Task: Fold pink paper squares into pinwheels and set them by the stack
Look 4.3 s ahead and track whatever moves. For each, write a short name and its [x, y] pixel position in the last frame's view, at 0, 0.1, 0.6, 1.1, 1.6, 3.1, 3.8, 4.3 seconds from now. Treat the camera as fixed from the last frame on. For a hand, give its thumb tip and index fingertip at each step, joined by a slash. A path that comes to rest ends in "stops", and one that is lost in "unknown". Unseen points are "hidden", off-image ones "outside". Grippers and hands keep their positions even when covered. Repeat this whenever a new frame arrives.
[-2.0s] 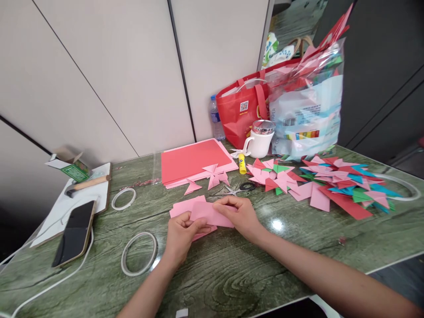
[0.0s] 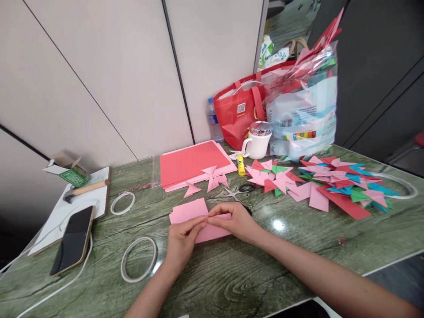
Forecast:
pink paper square: [213, 226] [212, 224] [212, 225] [211, 224] [211, 226] [211, 218] [205, 216] [200, 215]
left hand: [207, 224]/[210, 219] [204, 223]/[208, 217] [202, 222]/[205, 215] [202, 221]/[206, 216] [202, 222]/[206, 216] [200, 221]/[204, 214] [195, 217]/[197, 209] [192, 215]/[194, 207]
right hand: [208, 220]/[208, 221] [209, 218]/[210, 218] [212, 213]/[212, 213] [212, 212]/[213, 213] [213, 211]/[213, 213] [213, 230]/[209, 214] [212, 222]/[214, 212] [214, 211]/[214, 208]

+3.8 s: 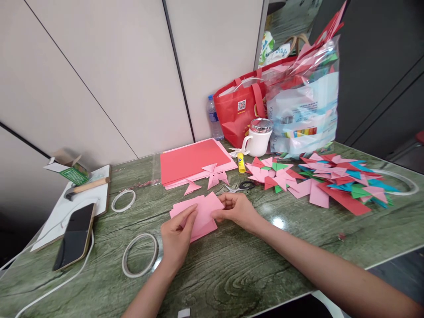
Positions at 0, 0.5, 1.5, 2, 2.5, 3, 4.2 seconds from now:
pink paper square: [205, 212] [200, 211] [205, 211] [201, 210] [208, 202] [209, 208] [207, 198]
left hand: [195, 214]/[198, 206] [193, 212]/[194, 204] [195, 213]/[197, 205] [193, 209]/[192, 201] [209, 225]/[207, 201] [215, 233]/[212, 203] [204, 218]/[209, 207]
right hand: [212, 218]/[214, 208] [214, 208]/[215, 205] [211, 215]/[211, 206] [215, 203]/[215, 199] [221, 192]/[219, 192] [217, 199]/[213, 187] [219, 203]/[211, 191]

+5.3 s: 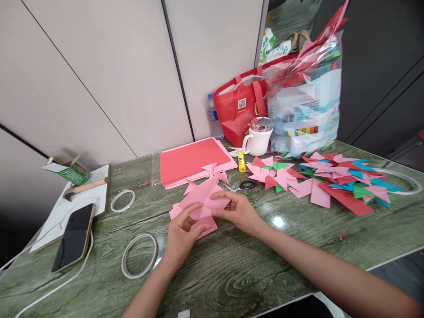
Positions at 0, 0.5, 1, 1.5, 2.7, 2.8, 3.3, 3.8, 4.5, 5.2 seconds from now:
pink paper square: [205, 200] [202, 200] [204, 200] [204, 201] [205, 202] [205, 202] [200, 200] [198, 200] [200, 200] [193, 199]
left hand: [210, 223]/[203, 205] [202, 215]/[193, 196] [201, 214]/[192, 197] [203, 216]/[196, 198] [206, 219]/[195, 200] [205, 220]/[199, 203] [202, 216]/[198, 203] [202, 217]/[196, 202] [197, 216]/[190, 193] [192, 210]/[188, 196]
right hand: [212, 214]/[210, 202] [211, 214]/[213, 212] [210, 214]/[205, 212] [211, 213]/[205, 211] [213, 218]/[208, 214] [213, 217]/[207, 213] [214, 215]/[207, 211] [212, 212]/[208, 209] [211, 213]/[212, 212] [212, 221]/[201, 211]

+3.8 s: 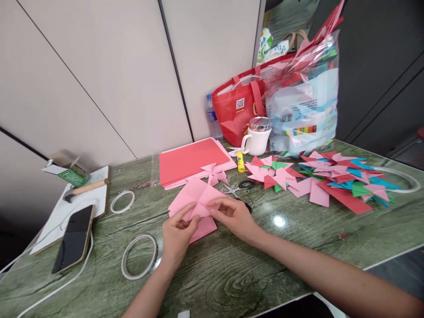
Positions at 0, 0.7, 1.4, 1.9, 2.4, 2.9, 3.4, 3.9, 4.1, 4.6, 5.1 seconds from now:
left hand: [201, 217]/[195, 203] [196, 216]/[189, 193] [191, 211]/[187, 197] [194, 211]/[191, 198] [202, 216]/[198, 199] [208, 220]/[202, 201] [210, 221]/[205, 202] [210, 221]/[204, 203] [210, 221]/[204, 203] [209, 222]/[206, 205] [213, 225]/[212, 210]
right hand: [211, 212]/[208, 209] [210, 213]/[211, 212] [211, 221]/[200, 211] [212, 223]/[203, 220] [206, 221]/[209, 216] [207, 216]/[217, 211] [208, 215]/[211, 214] stops

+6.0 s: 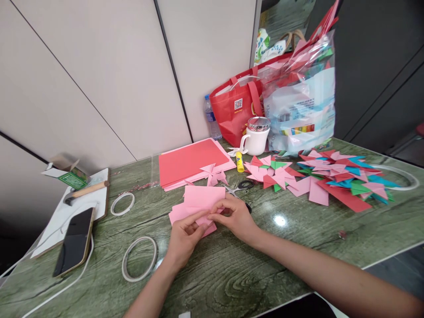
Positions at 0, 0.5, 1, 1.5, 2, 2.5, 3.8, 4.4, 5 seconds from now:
left hand: [212, 224]/[210, 211] [211, 223]/[208, 210] [210, 224]/[208, 209] [210, 224]/[207, 209] [206, 225]/[207, 211] [205, 224]/[204, 209] [206, 230]/[209, 209] [192, 211]/[192, 201] [202, 218]/[200, 204]
right hand: [207, 216]/[211, 217] [207, 219]/[210, 218] [212, 221]/[208, 216] [214, 219]/[209, 207] [215, 217]/[208, 201] [216, 214]/[212, 200] [224, 206]/[212, 203] [216, 213]/[203, 214] [205, 226]/[208, 224]

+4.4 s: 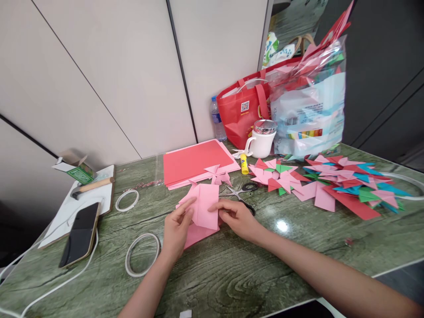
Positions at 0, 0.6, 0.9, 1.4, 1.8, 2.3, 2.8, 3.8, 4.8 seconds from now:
left hand: [196, 210]/[196, 200] [206, 217]/[204, 203] [206, 216]/[207, 205] [213, 222]/[207, 203] [212, 221]/[207, 204] [215, 224]/[209, 204] [211, 221]/[209, 206] [210, 219]/[207, 204] [214, 224]/[211, 209]
right hand: [220, 213]/[207, 214] [209, 226]/[212, 223] [211, 218]/[218, 213] [213, 215]/[222, 207] [213, 213]/[220, 209] [213, 212]/[218, 211] [213, 213]/[215, 213] [213, 213]/[215, 213] [212, 213]/[212, 211]

